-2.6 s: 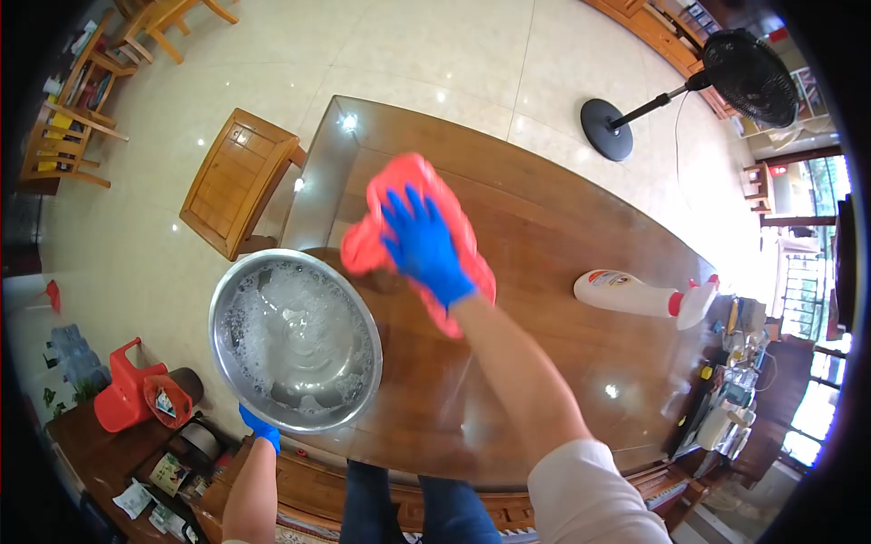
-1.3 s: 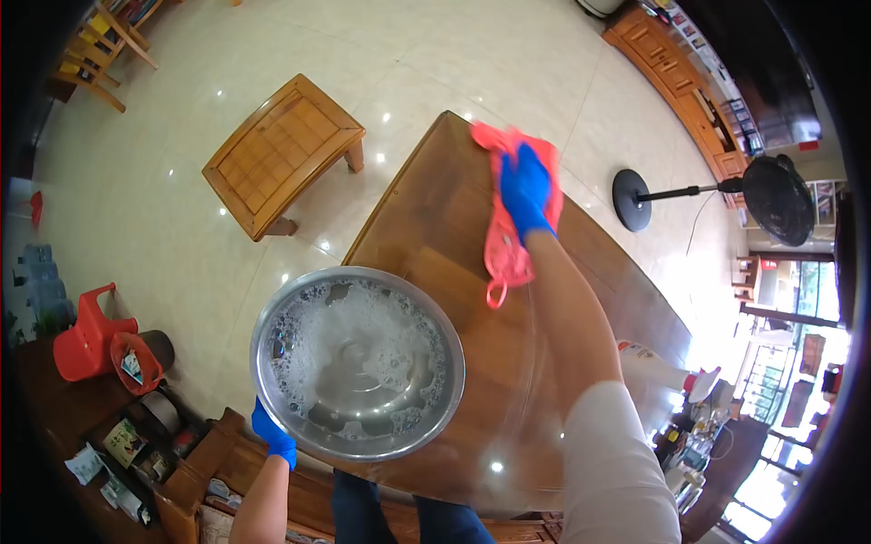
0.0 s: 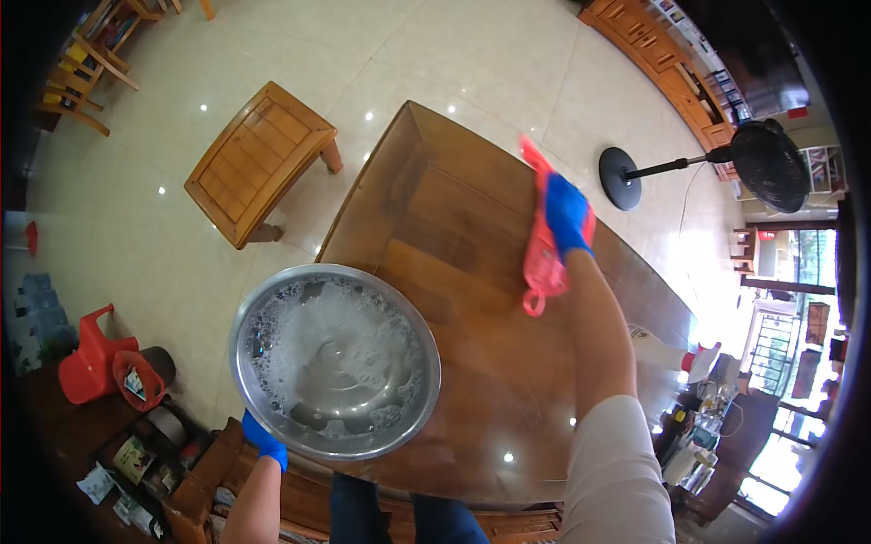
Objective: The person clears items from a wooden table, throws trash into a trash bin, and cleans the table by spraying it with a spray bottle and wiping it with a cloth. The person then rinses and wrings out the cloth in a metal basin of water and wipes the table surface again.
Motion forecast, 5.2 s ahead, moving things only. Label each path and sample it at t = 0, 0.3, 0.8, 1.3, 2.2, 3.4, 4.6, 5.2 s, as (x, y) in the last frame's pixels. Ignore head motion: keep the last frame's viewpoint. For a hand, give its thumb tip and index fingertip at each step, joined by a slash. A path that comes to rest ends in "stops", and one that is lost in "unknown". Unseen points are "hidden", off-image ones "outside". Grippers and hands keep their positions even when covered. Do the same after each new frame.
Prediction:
red cleaning cloth: (551, 231) (488, 214) (569, 466) (347, 451) (526, 446) (652, 410) (647, 293) (694, 347)
white spray bottle with red collar: (660, 354) (660, 354) (660, 354) (660, 354) (660, 354) (583, 364) (502, 405) (502, 405)
left hand: (271, 405)/(263, 399) (269, 402)/(265, 395) (263, 396)/(256, 384) (267, 392)/(274, 386) (245, 435)/(237, 430) (596, 371)/(597, 344) (549, 487)/(529, 468) (594, 392)/(599, 370)
right hand: (540, 173)/(543, 175) (484, 176)/(502, 157) (559, 451)/(572, 438) (336, 466)/(344, 447) (509, 454)/(518, 439) (646, 401)/(657, 394) (634, 280)/(644, 264) (696, 322)/(704, 317)

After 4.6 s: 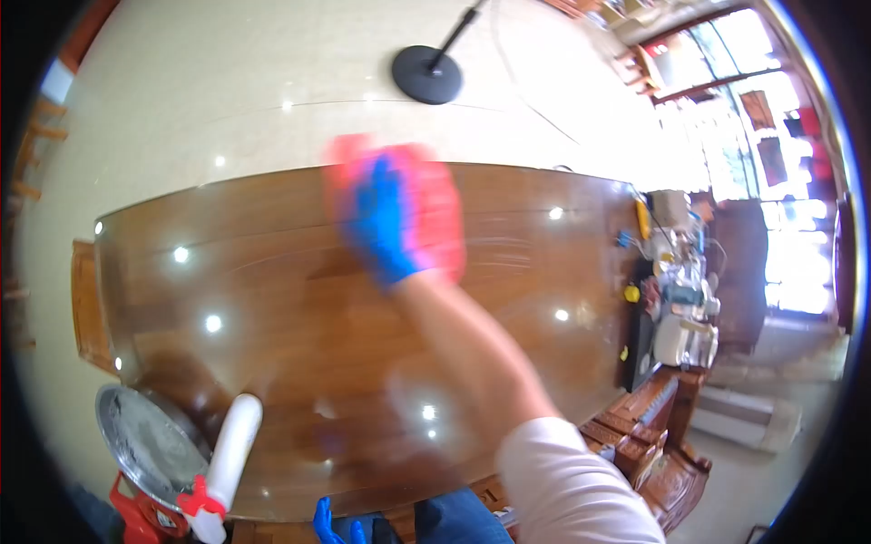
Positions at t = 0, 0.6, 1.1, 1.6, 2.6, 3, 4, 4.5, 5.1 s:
red cleaning cloth: (406, 207) (593, 211) (590, 373) (556, 403) (605, 391) (601, 378) (621, 310) (615, 345) (633, 308)
small yellow-green scrap: (625, 354) (625, 354) (625, 354) (625, 354) (625, 354) (624, 329) hidden hidden hidden
small yellow cube: (631, 292) (631, 292) (631, 292) (631, 292) (631, 292) (631, 292) (641, 244) (635, 242) (708, 210)
left hand: (354, 520)/(320, 502) (406, 371)/(385, 348) (409, 372)/(392, 348) (410, 377)/(399, 357) (642, 366)/(644, 352) (632, 329)/(635, 325) (644, 250)/(648, 239) (642, 252)/(639, 239) (714, 221)/(708, 211)
right hand: (370, 205)/(370, 175) (573, 180)/(585, 166) (570, 371)/(585, 355) (538, 413)/(550, 394) (600, 407)/(598, 386) (591, 387)/(595, 364) (610, 314)/(615, 293) (604, 357)/(611, 335) (627, 313)/(632, 294)

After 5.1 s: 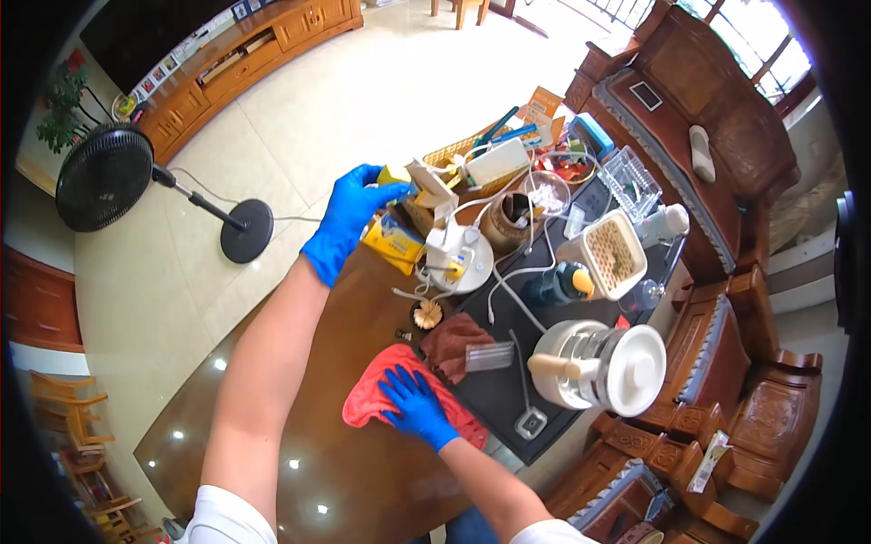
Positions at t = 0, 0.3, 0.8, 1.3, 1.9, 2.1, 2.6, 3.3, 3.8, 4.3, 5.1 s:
small yellow cube: (389, 178) (456, 140) (475, 134) (480, 174) (477, 177) (477, 177) (477, 177) hidden hidden hidden hidden
yellow and blue packet: (393, 242) (393, 242) (393, 242) (393, 242) (393, 242) (396, 242) (340, 290) (497, 163) stops
left hand: (405, 188)/(396, 177) (468, 147)/(454, 134) (488, 143)/(471, 134) (481, 173)/(480, 153) (360, 249)/(355, 260) (386, 235)/(379, 251) (334, 278)/(327, 277) (501, 150)/(503, 136) (332, 166)/(330, 168) (378, 242)/(385, 234) (372, 264)/(372, 260)

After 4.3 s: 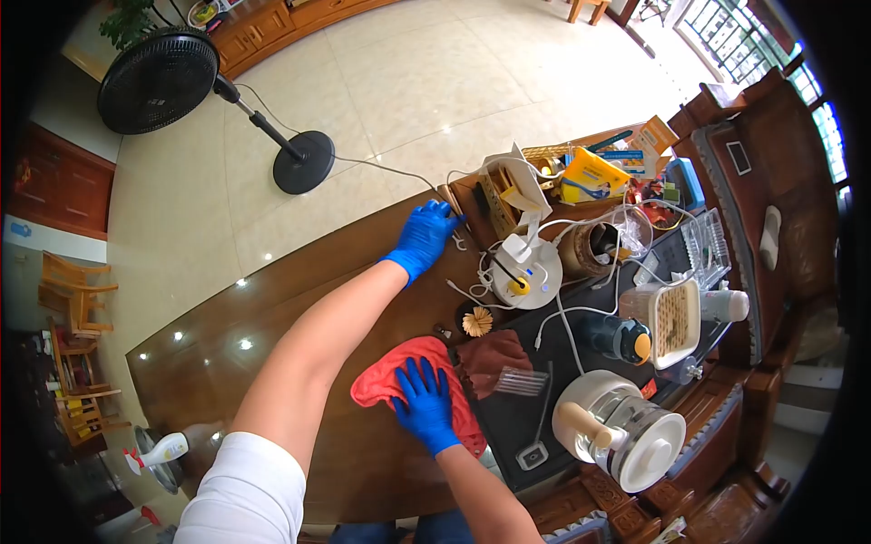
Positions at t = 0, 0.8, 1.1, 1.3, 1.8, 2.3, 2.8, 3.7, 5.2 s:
white dental floss pick: (459, 242) (450, 248) (427, 250) (410, 246) (447, 199) (427, 296) (398, 316) (324, 366) (294, 478)
small white wrapper: (431, 206) (431, 206) (431, 206) (431, 206) hidden hidden hidden (332, 381) hidden
small metal nail clipper: (442, 330) (442, 330) (442, 330) (442, 330) (442, 330) (442, 330) (412, 348) (336, 390) (556, 231)
left hand: (448, 227)/(458, 219) (433, 247)/(434, 242) (412, 254)/(414, 247) (402, 256)/(406, 240) (435, 198)/(432, 199) (416, 297)/(415, 295) (434, 337)/(440, 332) (335, 376)/(331, 384) (295, 487)/(299, 491)
right hand: (395, 398)/(401, 370) (396, 398)/(401, 371) (396, 398)/(401, 371) (395, 398)/(401, 371) (395, 398)/(400, 370) (396, 398)/(401, 370) (395, 397)/(401, 371) (395, 399)/(399, 371) (570, 226)/(570, 232)

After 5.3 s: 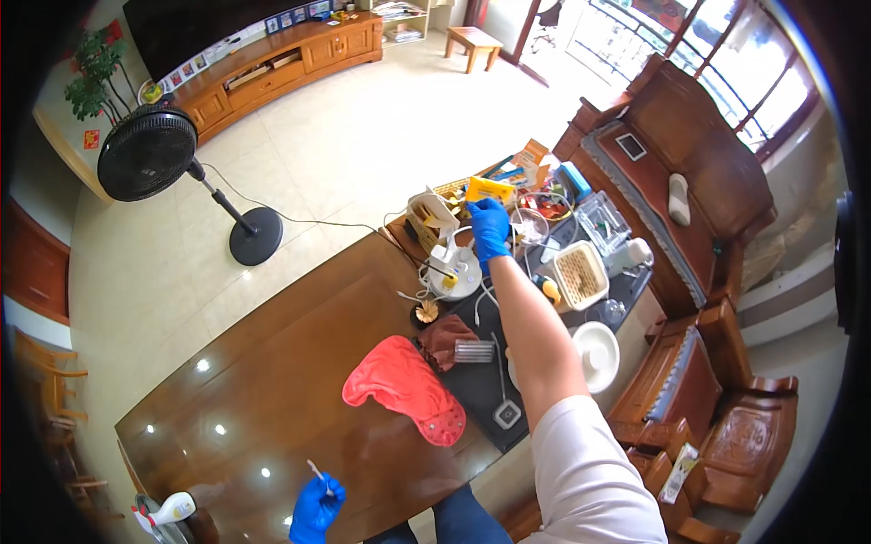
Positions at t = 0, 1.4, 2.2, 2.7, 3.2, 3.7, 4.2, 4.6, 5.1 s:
right hand: (469, 205)/(474, 209) outside outside outside outside outside outside (365, 530)/(362, 517) (371, 406)/(369, 384)

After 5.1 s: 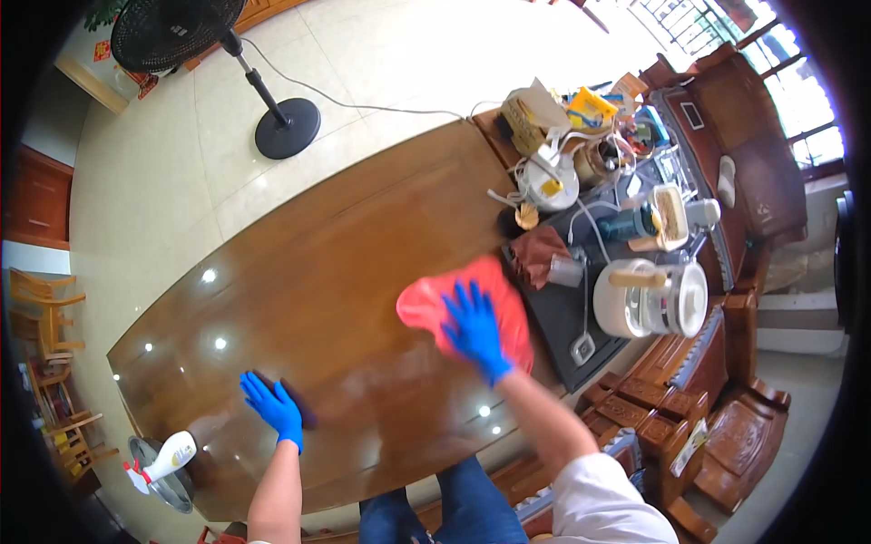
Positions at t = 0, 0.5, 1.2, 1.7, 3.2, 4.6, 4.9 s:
red cleaning cloth: (470, 313) (427, 194) (434, 235) (462, 351) (488, 363) (460, 212) (469, 162)
dark holder with wooden sticks: (520, 219) (520, 219) (520, 219) (520, 219) (565, 176) (594, 239) (594, 239)
left hand: (275, 383)/(248, 373) (275, 379)/(249, 368) (275, 381)/(249, 369) (450, 280)/(444, 253) (575, 192)/(564, 161) (310, 326)/(289, 310) unknown
right hand: (443, 326)/(445, 297) (398, 170)/(410, 142) (406, 234)/(423, 197) (439, 368)/(437, 334) (454, 379)/(453, 347) (440, 191)/(462, 166) (445, 141)/(463, 120)

